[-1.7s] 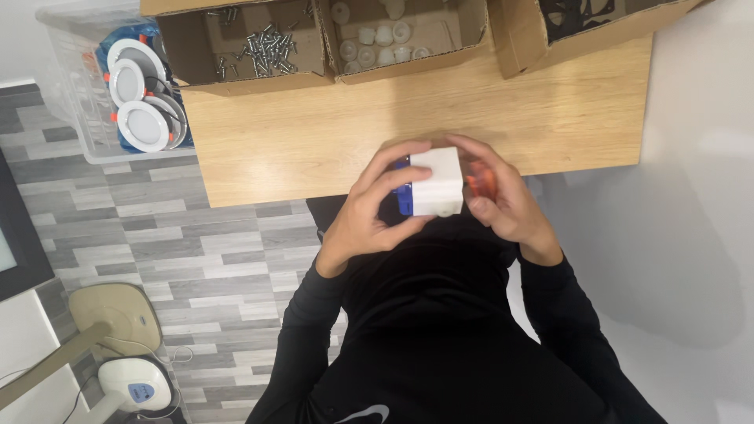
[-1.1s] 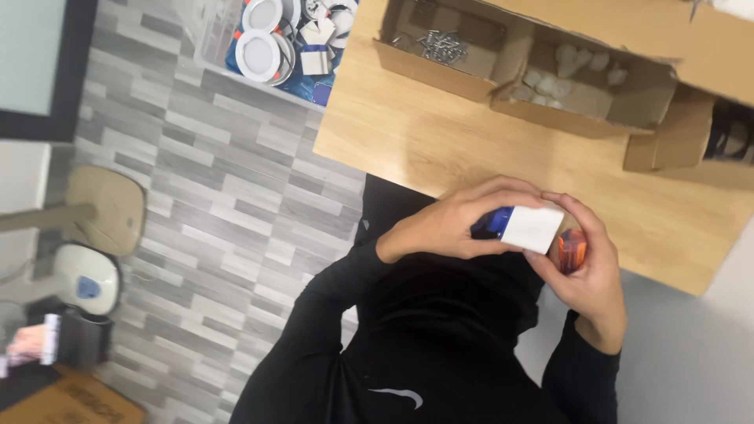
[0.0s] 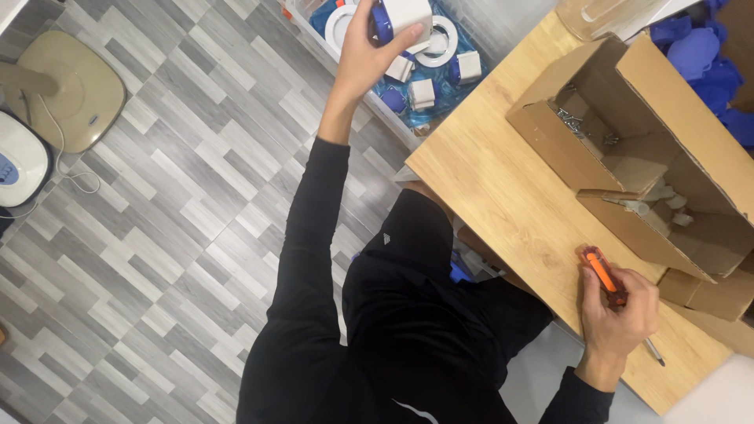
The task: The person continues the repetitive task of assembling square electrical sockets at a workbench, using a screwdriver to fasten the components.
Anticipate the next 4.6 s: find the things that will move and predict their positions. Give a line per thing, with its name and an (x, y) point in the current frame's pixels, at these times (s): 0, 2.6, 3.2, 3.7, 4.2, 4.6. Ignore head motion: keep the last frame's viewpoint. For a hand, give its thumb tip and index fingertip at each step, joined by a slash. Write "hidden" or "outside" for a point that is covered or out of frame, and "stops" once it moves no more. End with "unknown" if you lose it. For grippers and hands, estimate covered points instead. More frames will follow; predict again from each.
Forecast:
orange-handled screwdriver: (622, 303) (646, 306) stops
blue socket insert with black terminal block: hidden hidden (620, 306) (605, 304) stops
right hand: (590, 264)/(616, 272) outside (753, 283)/(752, 294) unknown

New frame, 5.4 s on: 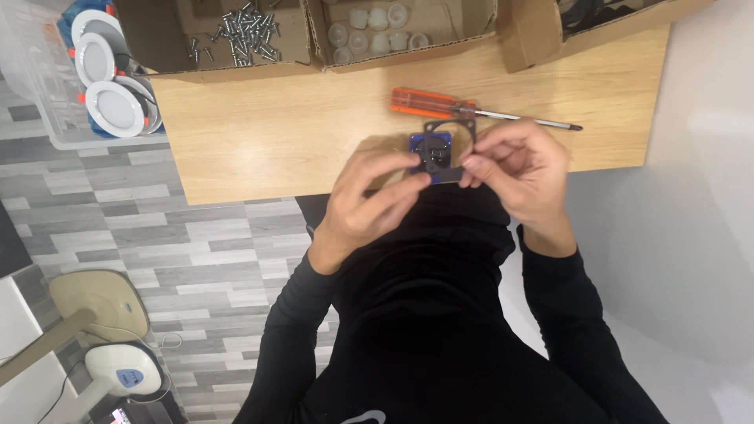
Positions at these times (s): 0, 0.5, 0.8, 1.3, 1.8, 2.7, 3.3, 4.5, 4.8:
black square gasket: (449, 150) (436, 157) (437, 155) (434, 154) (434, 152) (436, 153) (435, 159) (427, 162) (419, 162)
left hand: (425, 177)/(435, 175) (423, 173)/(428, 174) (423, 165)/(428, 165) (422, 162)/(428, 165) (422, 161)/(428, 164) (427, 165)/(426, 165) (421, 176)/(422, 178) (427, 190)/(426, 138) (426, 194)/(413, 138)
right hand: (468, 158)/(481, 144) (467, 161)/(460, 155) (448, 166)/(453, 156) (449, 167)/(450, 161) (450, 163)/(450, 159) (444, 160)/(446, 157) (447, 168)/(444, 171) unknown

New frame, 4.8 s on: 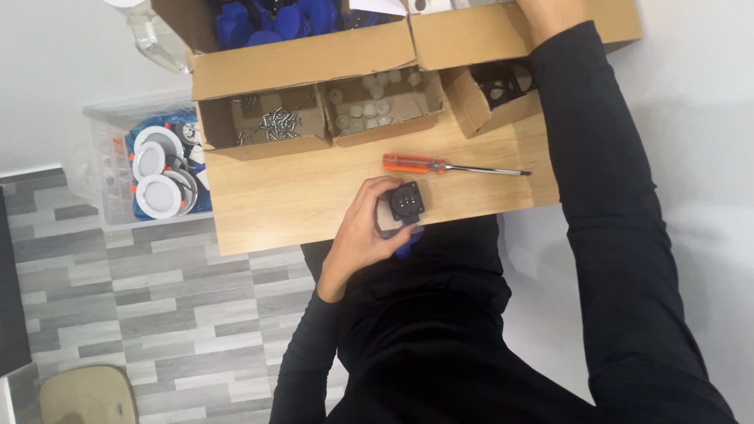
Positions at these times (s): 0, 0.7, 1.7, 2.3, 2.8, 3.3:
blue socket insert with black terminal block: (406, 203) (382, 208) (395, 206) (407, 206) stops
black square gasket: (406, 203) (381, 208) hidden hidden hidden hidden
left hand: (415, 228)/(400, 184) (385, 232)/(362, 190) (410, 226)/(401, 187) (422, 227)/(417, 189) (421, 225)/(417, 200) (421, 225)/(418, 197)

